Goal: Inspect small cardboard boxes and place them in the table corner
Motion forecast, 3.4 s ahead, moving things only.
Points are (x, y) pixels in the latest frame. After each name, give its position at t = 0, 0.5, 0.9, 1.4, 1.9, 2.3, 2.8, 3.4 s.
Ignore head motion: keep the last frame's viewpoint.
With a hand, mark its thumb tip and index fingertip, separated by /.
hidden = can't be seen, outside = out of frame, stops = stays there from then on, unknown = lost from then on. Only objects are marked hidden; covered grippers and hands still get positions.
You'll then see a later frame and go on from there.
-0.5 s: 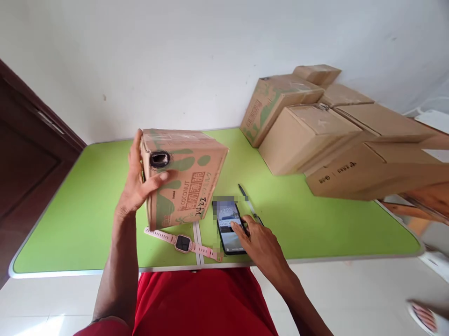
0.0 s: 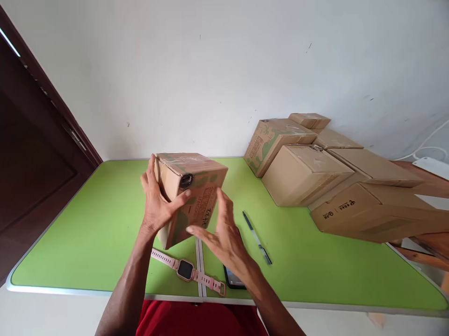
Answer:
small cardboard box with green coconut print: (189, 198) (182, 191) (182, 176) (115, 170) (102, 164) (105, 151) (116, 153) (135, 155)
left hand: (189, 190)/(153, 154) (173, 193)/(150, 165) (176, 180)/(167, 169) (129, 186)/(92, 169) (116, 180)/(90, 181) (120, 167)/(95, 168) unknown
right hand: (189, 225)/(217, 189) (202, 189)/(198, 185) (210, 181)/(207, 184) (144, 173)/(141, 168) (127, 180)/(127, 174) (119, 174)/(126, 165) (143, 170)/(144, 167) (356, 214)/(345, 218)

